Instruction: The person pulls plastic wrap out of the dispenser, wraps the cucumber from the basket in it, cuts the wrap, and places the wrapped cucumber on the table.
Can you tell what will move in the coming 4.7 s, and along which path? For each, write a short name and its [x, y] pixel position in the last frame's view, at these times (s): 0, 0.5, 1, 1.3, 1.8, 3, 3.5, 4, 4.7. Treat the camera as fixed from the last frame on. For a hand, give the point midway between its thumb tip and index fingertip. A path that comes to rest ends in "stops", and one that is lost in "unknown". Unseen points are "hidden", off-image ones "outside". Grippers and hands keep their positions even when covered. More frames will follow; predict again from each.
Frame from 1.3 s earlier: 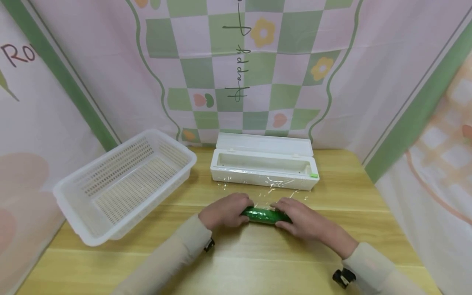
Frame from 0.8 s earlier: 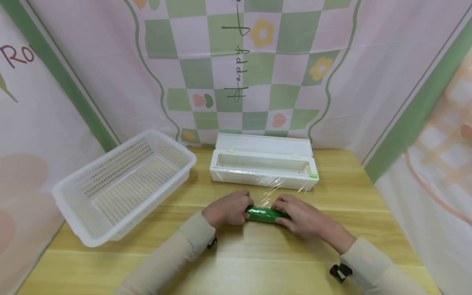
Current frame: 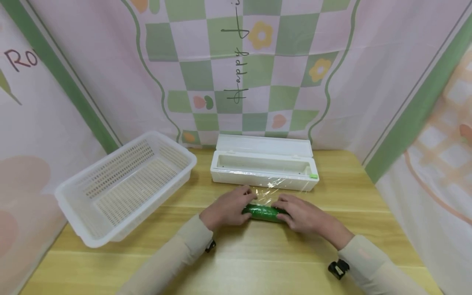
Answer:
green cucumber: [263, 213] [264, 211] [265, 208] [265, 208] [263, 205] [263, 201] [263, 200] [264, 198] [263, 195]
clear plastic wrap sheet: [264, 192] [264, 190] [264, 188] [265, 187] [263, 186] [263, 184] stops
left hand: [264, 208] [267, 210] [266, 208] [266, 205] [263, 202] [262, 199] [258, 197] [258, 195] [258, 192]
right hand: [284, 211] [285, 208] [281, 208] [281, 209] [282, 206] [281, 201] [282, 201] [282, 200] [286, 199]

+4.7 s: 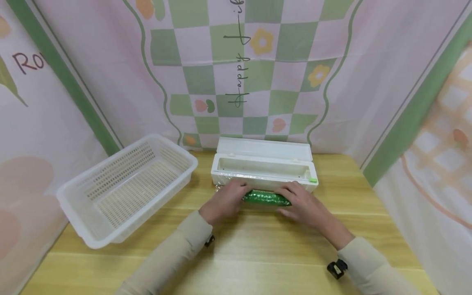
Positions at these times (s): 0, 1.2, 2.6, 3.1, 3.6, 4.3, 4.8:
green cucumber: [263, 197] [264, 195] [263, 187] [264, 186] [264, 185] [266, 177] [269, 170]
clear plastic wrap sheet: [263, 183] [264, 182] [264, 178] [264, 177] [265, 177] [266, 174] [268, 172]
left hand: [258, 194] [257, 191] [257, 185] [254, 183] [255, 182] [256, 175] [257, 166]
right hand: [286, 201] [286, 197] [288, 191] [289, 190] [292, 189] [295, 181] [296, 174]

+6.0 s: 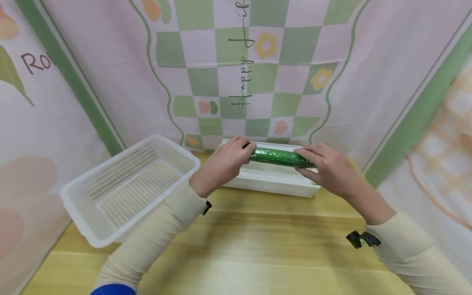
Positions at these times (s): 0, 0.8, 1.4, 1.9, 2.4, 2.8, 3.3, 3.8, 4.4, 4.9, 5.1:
green cucumber: [277, 157] [277, 190] [271, 212] [268, 217] [266, 217] [266, 216] [266, 216] [266, 213] [265, 211] [264, 208] [264, 207]
clear plastic wrap sheet: [274, 166] [273, 179] [270, 194] [268, 194] [266, 194] [266, 192] [266, 191] stops
left hand: [261, 157] [256, 191] [253, 214] [254, 218] [254, 216] [254, 213] [258, 212] [259, 210] [258, 208] stops
right hand: [302, 162] [303, 195] [298, 218] [294, 223] [290, 222] [289, 220] [288, 219] [291, 215] [288, 214] [288, 212] [288, 209]

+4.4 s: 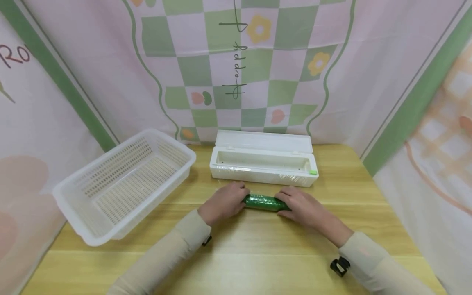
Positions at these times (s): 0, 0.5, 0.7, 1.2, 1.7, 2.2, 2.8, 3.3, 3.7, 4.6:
green cucumber: [263, 203] [261, 198] [260, 197] [259, 194] [261, 193] [262, 192] [262, 193] [264, 193] [281, 194] [281, 194]
clear plastic wrap sheet: [263, 183] [262, 181] [262, 180] [261, 180] [262, 179] [262, 178] [263, 178] [264, 180] [285, 187] [285, 187]
left hand: [256, 200] [255, 199] [255, 198] [255, 194] [257, 192] [257, 189] [257, 187] [256, 186] [267, 183] [308, 170]
right hand: [286, 205] [286, 203] [286, 201] [283, 198] [284, 196] [284, 193] [299, 185] [319, 175] [321, 171] [317, 169]

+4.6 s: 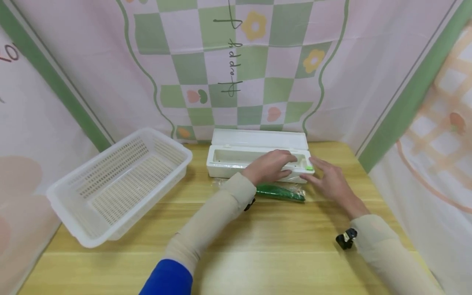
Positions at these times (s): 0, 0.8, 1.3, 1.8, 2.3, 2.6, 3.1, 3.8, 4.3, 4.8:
small green cutter slider: [310, 168] hidden hidden [308, 169] [307, 168] [307, 168] [299, 167] [280, 166] [262, 164] [245, 164]
left hand: [305, 167] [323, 170] [322, 168] [318, 167] [318, 168] [317, 168] [309, 167] [291, 166] [272, 165] [256, 164]

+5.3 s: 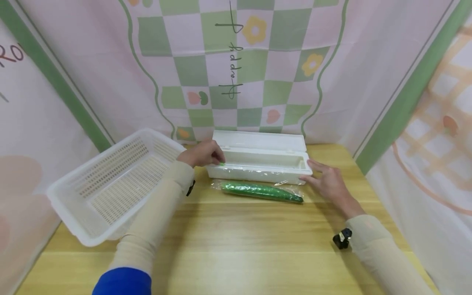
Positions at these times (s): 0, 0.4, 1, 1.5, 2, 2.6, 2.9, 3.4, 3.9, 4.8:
green cucumber: [262, 191] [262, 191] [262, 191] [259, 191] [259, 189] [261, 195] [261, 195] [260, 212] [259, 214] [260, 208]
clear plastic wrap sheet: [260, 179] [260, 179] [260, 179] [259, 179] [259, 177] [260, 181] [260, 181] [260, 195] [257, 203] [259, 205]
small green cutter slider: [222, 164] [212, 163] stops
left hand: [232, 164] [222, 163] [222, 160] [243, 186] [251, 190] [249, 194] [250, 194] [248, 213] [248, 218] [259, 209]
right hand: [314, 169] [314, 169] [313, 169] [286, 193] [284, 191] [286, 197] [290, 198] [288, 213] [282, 213] [278, 206]

